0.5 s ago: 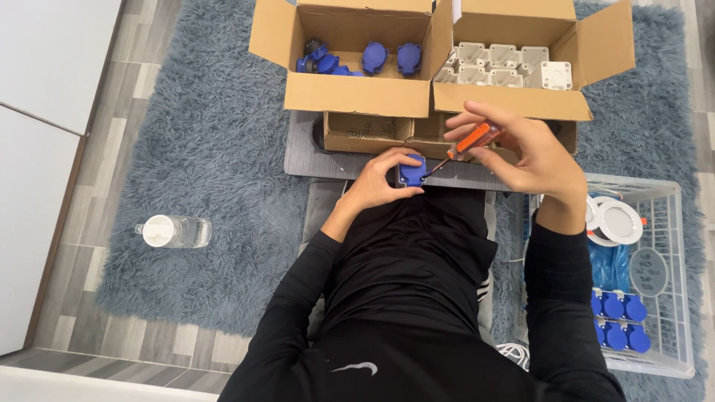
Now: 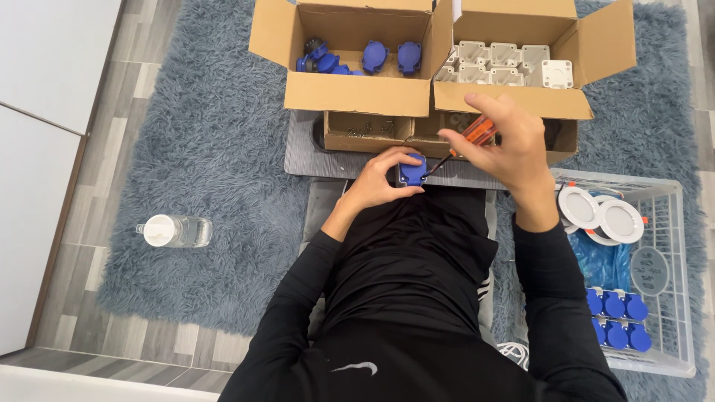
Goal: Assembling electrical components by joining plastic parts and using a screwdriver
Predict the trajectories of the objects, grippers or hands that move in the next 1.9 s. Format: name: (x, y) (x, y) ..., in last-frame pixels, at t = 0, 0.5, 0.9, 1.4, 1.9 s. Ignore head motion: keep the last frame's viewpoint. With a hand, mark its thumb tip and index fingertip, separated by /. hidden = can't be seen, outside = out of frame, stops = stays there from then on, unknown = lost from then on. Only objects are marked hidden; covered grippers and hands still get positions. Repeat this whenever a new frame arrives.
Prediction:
orange-handled screwdriver: (468, 141) (466, 145) (469, 141) (489, 140) (484, 135)
left hand: (422, 192)/(421, 162) (421, 192)/(421, 163) (424, 192)/(422, 163) (416, 197)/(412, 170) (410, 195)/(404, 169)
right hand: (444, 132)/(465, 95) (467, 156)/(458, 110) (446, 132)/(464, 95) (495, 146)/(480, 127) (496, 126)/(486, 127)

